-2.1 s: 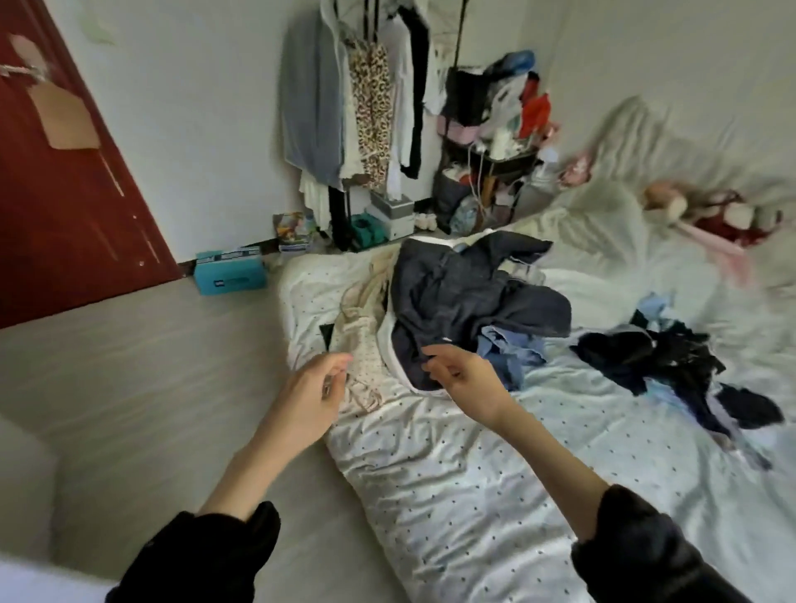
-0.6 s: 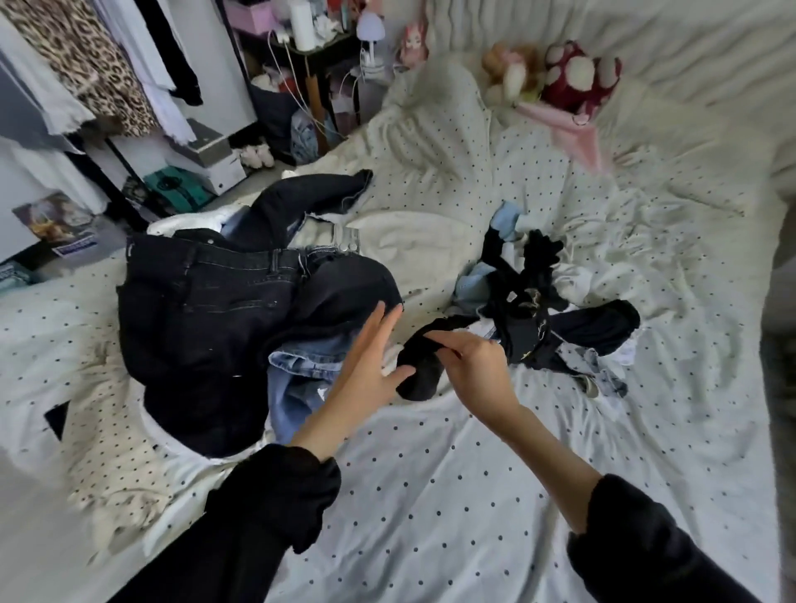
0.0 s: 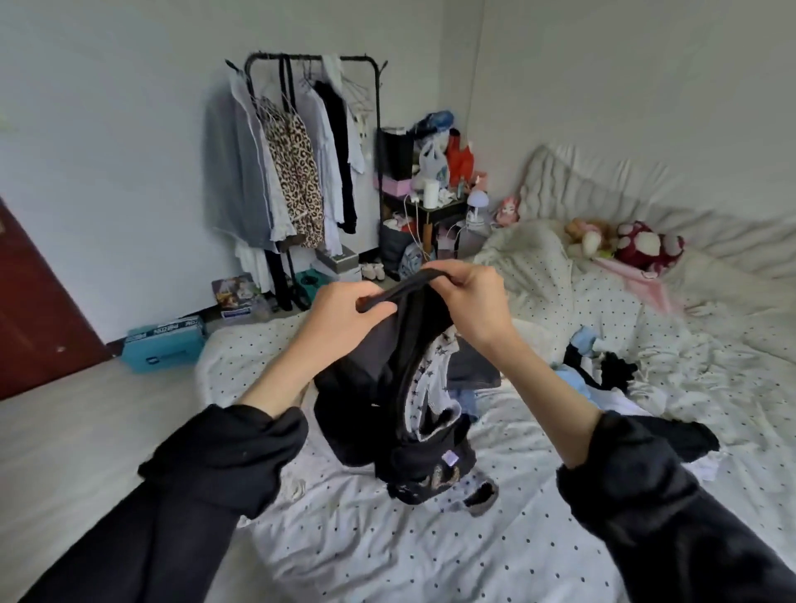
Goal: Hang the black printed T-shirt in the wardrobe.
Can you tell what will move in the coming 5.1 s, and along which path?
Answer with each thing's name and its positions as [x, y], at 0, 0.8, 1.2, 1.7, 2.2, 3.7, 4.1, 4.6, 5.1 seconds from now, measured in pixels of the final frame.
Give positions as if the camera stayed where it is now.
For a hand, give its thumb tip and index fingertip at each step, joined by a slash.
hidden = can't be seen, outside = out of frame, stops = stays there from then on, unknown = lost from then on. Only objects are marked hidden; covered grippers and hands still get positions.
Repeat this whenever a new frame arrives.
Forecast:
black printed T-shirt with white star collar: [410, 385] [365, 483] [175, 482] outside hidden hidden hidden hidden hidden
black T-shirt with leopard lettering: [423, 479] [281, 576] outside outside hidden hidden hidden hidden hidden
left hand: [390, 304]/[380, 317] [353, 388]/[335, 334] [217, 345]/[214, 338] outside unknown
right hand: [431, 276]/[415, 270] [365, 353]/[353, 349] [229, 326]/[236, 336] outside unknown

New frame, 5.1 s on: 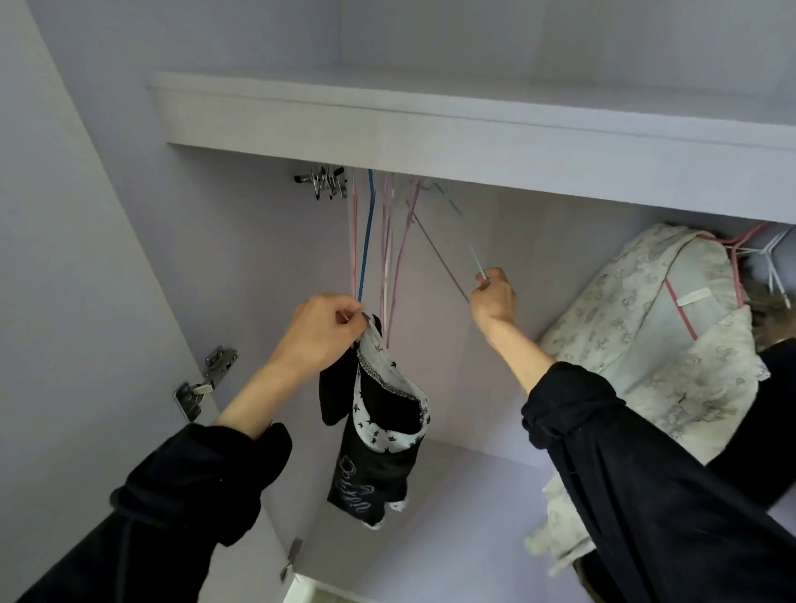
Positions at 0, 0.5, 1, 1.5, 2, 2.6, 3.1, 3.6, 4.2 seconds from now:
black printed T-shirt with white star collar: [376, 435] [382, 451] [449, 419] [381, 445] [383, 445] [431, 479] [378, 528] [406, 468] [459, 516]
light blue hanger: [454, 242] [462, 284] [458, 278] [485, 264] [518, 308] [558, 442] [579, 474] [553, 470] [580, 482]
left hand: [361, 314]/[371, 319] [402, 323]/[408, 325] [426, 325]/[433, 325] [396, 320]/[407, 320] [374, 330]/[385, 324] [402, 379]/[421, 377] [384, 391]/[388, 400] [411, 370]/[408, 373] [497, 395]/[500, 389]
right hand: [488, 294]/[479, 280] [478, 294]/[465, 290] [485, 295]/[472, 298] [502, 296]/[488, 287] [529, 343]/[518, 335] [573, 385]/[549, 391] [572, 415]/[581, 448] [530, 415]/[537, 447] [533, 378]/[520, 402]

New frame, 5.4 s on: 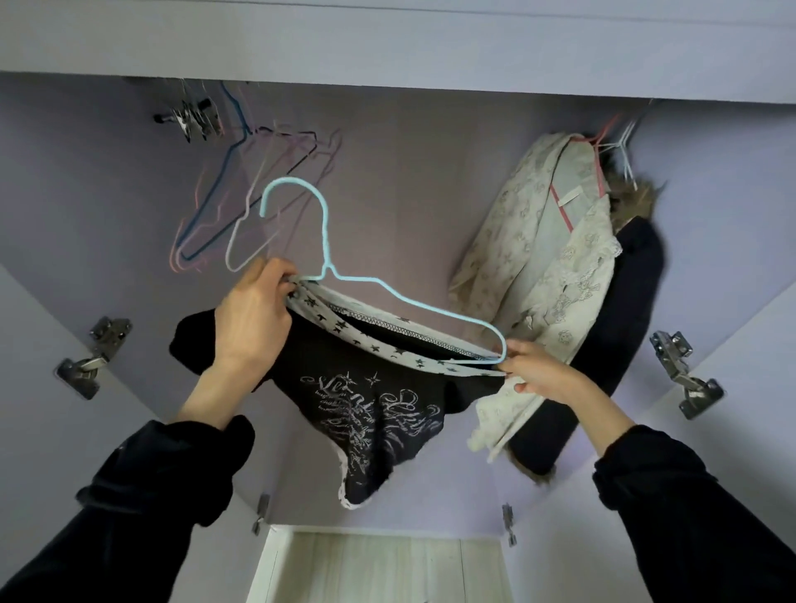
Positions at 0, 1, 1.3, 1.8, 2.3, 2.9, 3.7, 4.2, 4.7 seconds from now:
black printed T-shirt with white star collar: [361, 404] [386, 411] [402, 401] [421, 397] [452, 428] [524, 405] [525, 273] [541, 283] [542, 294]
light blue hanger: [342, 298] [385, 284] [422, 274] [442, 277] [490, 304] [532, 256] [584, 162] [601, 159] [602, 160]
left hand: [274, 278]/[285, 270] [333, 278]/[333, 272] [315, 289]/[318, 287] [350, 295]/[352, 291] [392, 310]/[397, 313] [432, 233]/[476, 191] [432, 162]/[486, 79] [446, 201]/[484, 115] [575, 484]/[600, 458]
right hand: [496, 366]/[485, 357] [452, 297]/[446, 297] [489, 297]/[484, 297] [489, 292]/[491, 301] [533, 329]/[527, 338] [574, 284]/[563, 288] [587, 199]/[573, 190] [586, 210]/[598, 190] [666, 520]/[654, 493]

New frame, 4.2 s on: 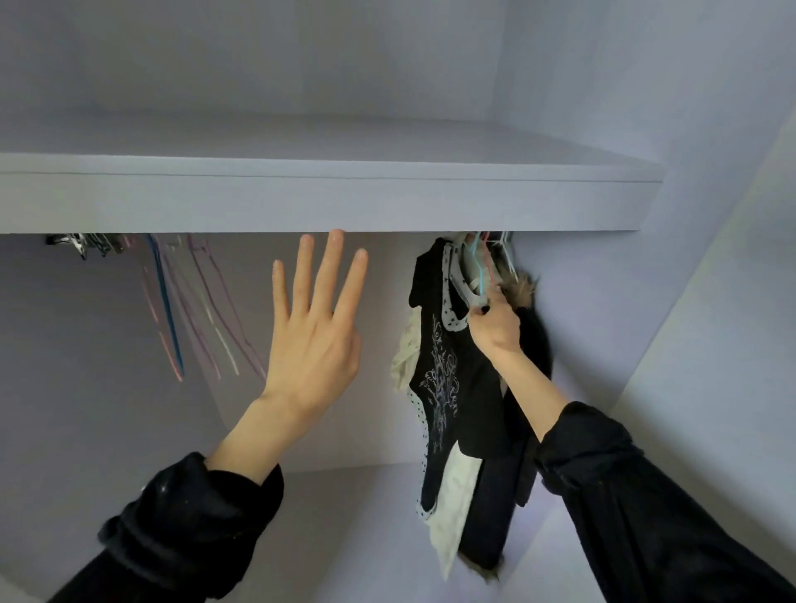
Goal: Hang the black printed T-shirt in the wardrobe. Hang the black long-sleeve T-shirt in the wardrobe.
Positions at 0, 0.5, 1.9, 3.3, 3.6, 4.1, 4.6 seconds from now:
black printed T-shirt with white star collar: [454, 373] [456, 357] stops
black T-shirt with leopard lettering: hidden hidden hidden outside outside outside [387, 508]
left hand: [329, 322]/[350, 249] outside/[511, 577] unknown
right hand: [478, 307]/[488, 287] outside unknown

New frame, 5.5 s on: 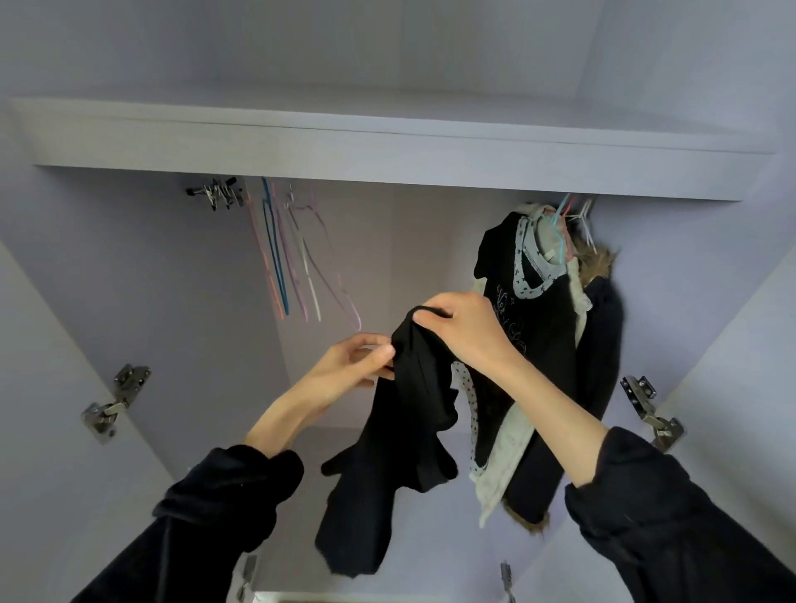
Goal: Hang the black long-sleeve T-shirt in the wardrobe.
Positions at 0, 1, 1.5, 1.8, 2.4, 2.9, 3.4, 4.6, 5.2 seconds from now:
black T-shirt with leopard lettering: [392, 435] [357, 408] [383, 398] [361, 396] [347, 426] [257, 398] [255, 439] [310, 482] [288, 437]
pink hanger: [336, 267] [336, 267] [336, 267] [336, 267] [336, 267] [336, 267] [322, 255] [423, 398] [421, 375]
left hand: [395, 349]/[399, 346] [395, 318]/[390, 319] [368, 334]/[355, 341] [368, 347]/[368, 348] [258, 355]/[262, 360] [245, 315]/[249, 307] [219, 327]/[224, 318] [278, 362]/[278, 368] [274, 338]/[276, 335]
right hand: [414, 310]/[411, 315] [406, 323]/[411, 328] [403, 333]/[405, 327] [412, 328]/[406, 333] [412, 338]/[400, 333] [315, 296]/[353, 276] [328, 286]/[318, 282] [440, 351]/[439, 384] [442, 326]/[441, 362]

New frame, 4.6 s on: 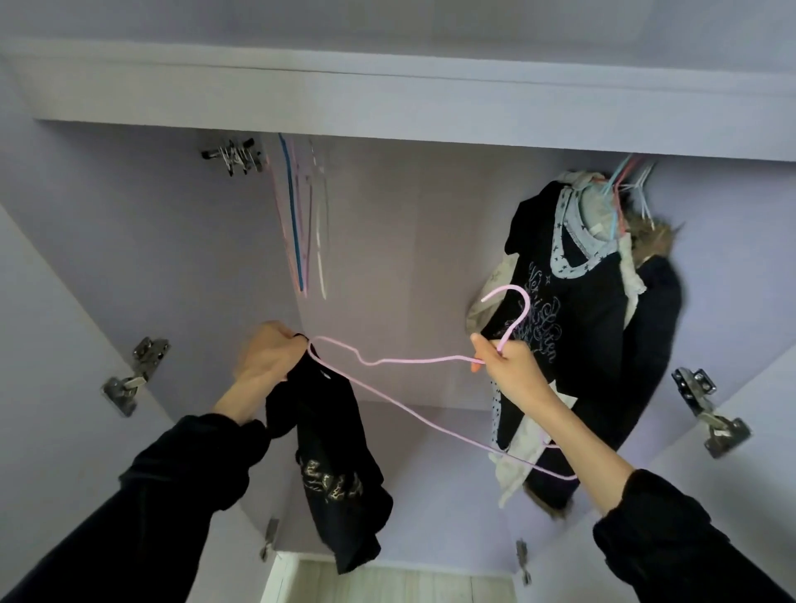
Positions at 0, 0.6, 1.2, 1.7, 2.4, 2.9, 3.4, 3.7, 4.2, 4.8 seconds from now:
black T-shirt with leopard lettering: [333, 466] [310, 419] [349, 439] [344, 415] [356, 402] [382, 410] [378, 413] [413, 420] [454, 420] [484, 417]
pink hanger: [454, 385] [453, 360] [423, 349] [431, 354] [334, 281] [386, 303] [400, 302] [418, 296] [502, 307] [540, 297]
left hand: [300, 340]/[300, 346] [297, 315]/[299, 312] [391, 333]/[392, 326] [378, 325]/[384, 323] [280, 289]/[282, 285] [328, 318]/[332, 311] [341, 307]/[342, 303] [353, 325]/[349, 316] [364, 338]/[355, 330] [374, 341]/[374, 314]
right hand: [474, 335]/[473, 371] [478, 308]/[477, 348] [425, 285]/[427, 327] [403, 379]/[392, 360] [492, 356]/[485, 350] [467, 329]/[457, 315] [430, 327]/[426, 312] [449, 295]/[443, 302] [526, 311]/[517, 312] [553, 302]/[546, 300]

